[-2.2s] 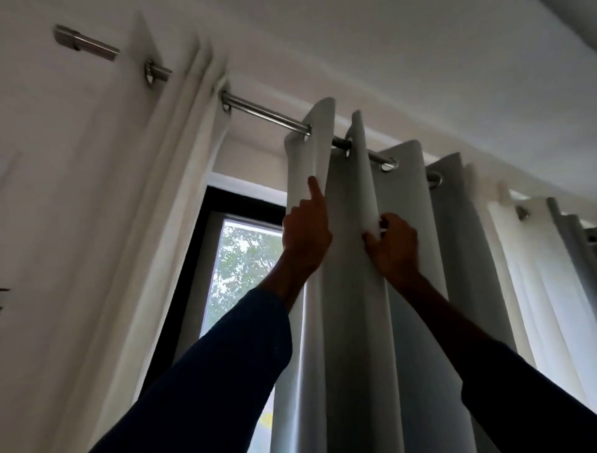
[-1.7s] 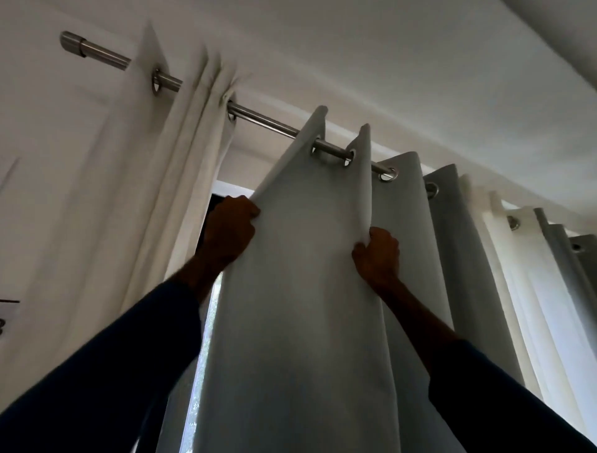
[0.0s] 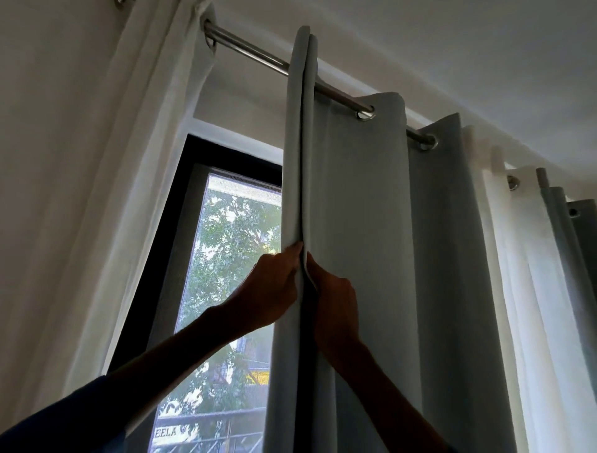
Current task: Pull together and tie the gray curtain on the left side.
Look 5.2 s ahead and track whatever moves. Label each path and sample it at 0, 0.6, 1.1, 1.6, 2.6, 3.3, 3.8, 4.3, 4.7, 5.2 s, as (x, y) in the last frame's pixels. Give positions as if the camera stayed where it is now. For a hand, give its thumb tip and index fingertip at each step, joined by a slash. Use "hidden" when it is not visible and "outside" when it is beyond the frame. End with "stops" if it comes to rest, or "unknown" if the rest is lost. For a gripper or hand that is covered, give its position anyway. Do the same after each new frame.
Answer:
gray curtain: (382, 271) (380, 288) (372, 285) (372, 283) (351, 293) (356, 299) (365, 297) (322, 281) (271, 269) (302, 284)
left hand: (291, 263)/(301, 234) (292, 284)/(318, 245) (284, 280)/(304, 253) (298, 243)/(312, 210) (282, 234)/(316, 200) (317, 217)/(319, 227) (294, 247)/(327, 231) (281, 239)/(306, 225) (252, 237)/(264, 223) (297, 258)/(319, 210)
right hand: (312, 283)/(306, 254) (300, 302)/(293, 262) (350, 271)/(348, 276) (369, 236)/(391, 245) (323, 247)/(331, 256) (308, 250)/(304, 250) (390, 254)/(435, 263) (355, 257)/(352, 252) (273, 232)/(273, 228) (308, 261)/(299, 257)

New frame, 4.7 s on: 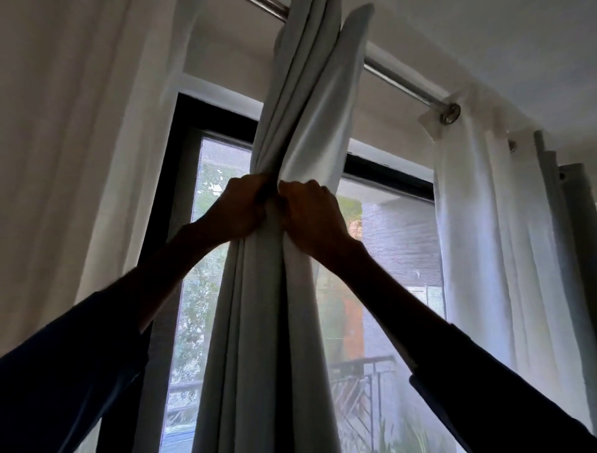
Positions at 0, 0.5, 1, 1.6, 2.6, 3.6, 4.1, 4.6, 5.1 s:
gray curtain: (280, 234) (313, 248) (324, 257) (313, 247) (300, 262) (294, 267) (306, 265) (315, 266) (304, 298)
left hand: (260, 201)/(269, 187) (307, 222)/(330, 170) (329, 196)/(323, 209) (295, 208)/(315, 185) (276, 214)/(307, 179) (292, 229)/(333, 197) (325, 213)/(324, 217) (315, 219)/(324, 200) (297, 231)/(308, 210)
right hand: (282, 195)/(281, 192) (320, 224)/(310, 220) (307, 246)/(301, 224) (338, 233)/(344, 234) (332, 238)/(331, 242) (310, 250)/(302, 230) (311, 254)/(309, 240) (327, 221)/(309, 226) (318, 278)/(320, 276)

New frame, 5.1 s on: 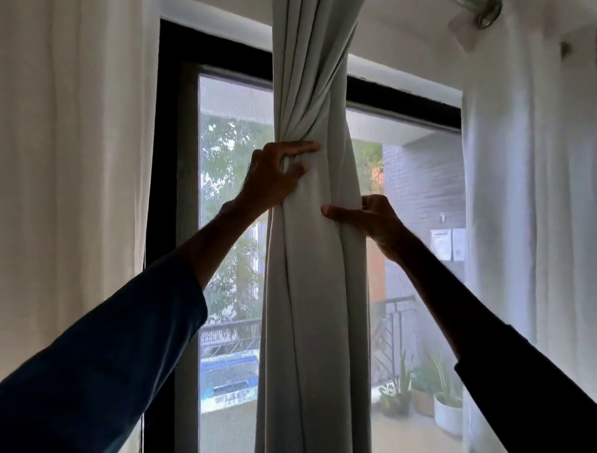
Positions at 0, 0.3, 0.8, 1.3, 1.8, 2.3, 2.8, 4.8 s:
gray curtain: (315, 234) (319, 275) (325, 331) outside outside outside outside hidden
left hand: (304, 165)/(315, 142) (307, 208)/(309, 170) (319, 333)/(300, 322) outside outside outside outside unknown
right hand: (328, 213)/(331, 212) (328, 253)/(334, 256) (334, 336)/(346, 371) outside outside outside outside unknown

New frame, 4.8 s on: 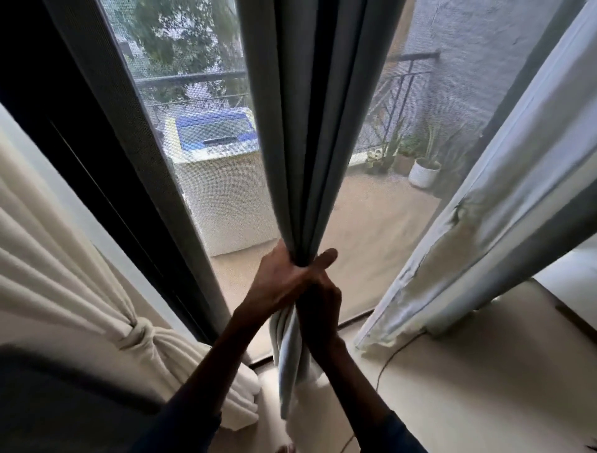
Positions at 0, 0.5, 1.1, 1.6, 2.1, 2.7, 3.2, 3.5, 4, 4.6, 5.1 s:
gray curtain: hidden (296, 198) (302, 204) (302, 204) (296, 200) (280, 194) (313, 198) (305, 198) (306, 194) (293, 187) (304, 187)
gray fabric tieback strap: hidden (309, 309) (310, 290) (317, 285) (346, 269) (351, 262) (315, 284) (305, 277) (297, 295) (312, 264) (314, 277)

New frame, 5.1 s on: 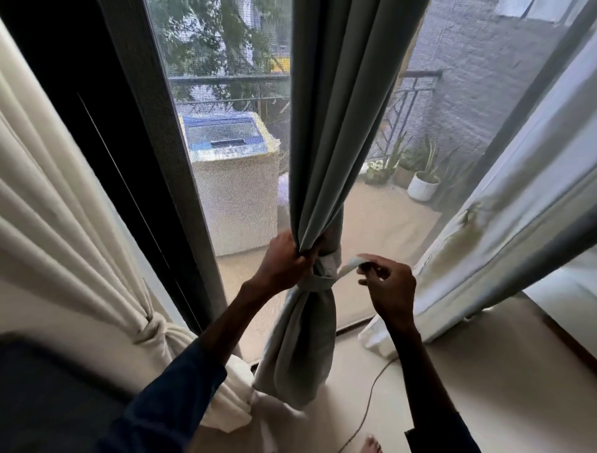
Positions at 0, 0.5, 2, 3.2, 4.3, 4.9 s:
gray curtain: (322, 191) (329, 194) (319, 195) (316, 192) (332, 200) hidden
gray fabric tieback strap: (328, 278) (322, 277) (312, 282) (319, 269) (327, 258) (342, 271)
left hand: (324, 234)/(318, 236) (314, 250)/(312, 244) (315, 245)/(300, 253) (317, 235)/(305, 244) (337, 266)/(308, 265) (410, 316)/(404, 313)
right hand: (367, 266)/(358, 256) (340, 245)/(332, 237) (327, 269)/(334, 287) (334, 292)/(327, 288) (359, 284)/(360, 275) (427, 299)/(428, 290)

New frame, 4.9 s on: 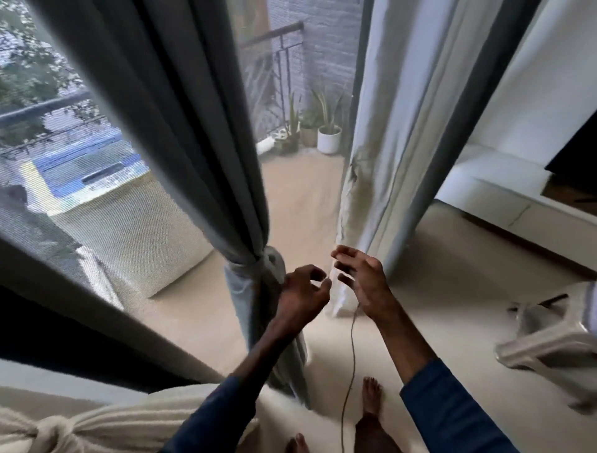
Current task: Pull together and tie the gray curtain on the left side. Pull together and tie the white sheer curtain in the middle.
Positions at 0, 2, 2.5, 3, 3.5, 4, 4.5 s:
white sheer curtain: (406, 131) outside outside outside outside outside outside
right hand: (338, 257)/(337, 249) outside outside unknown

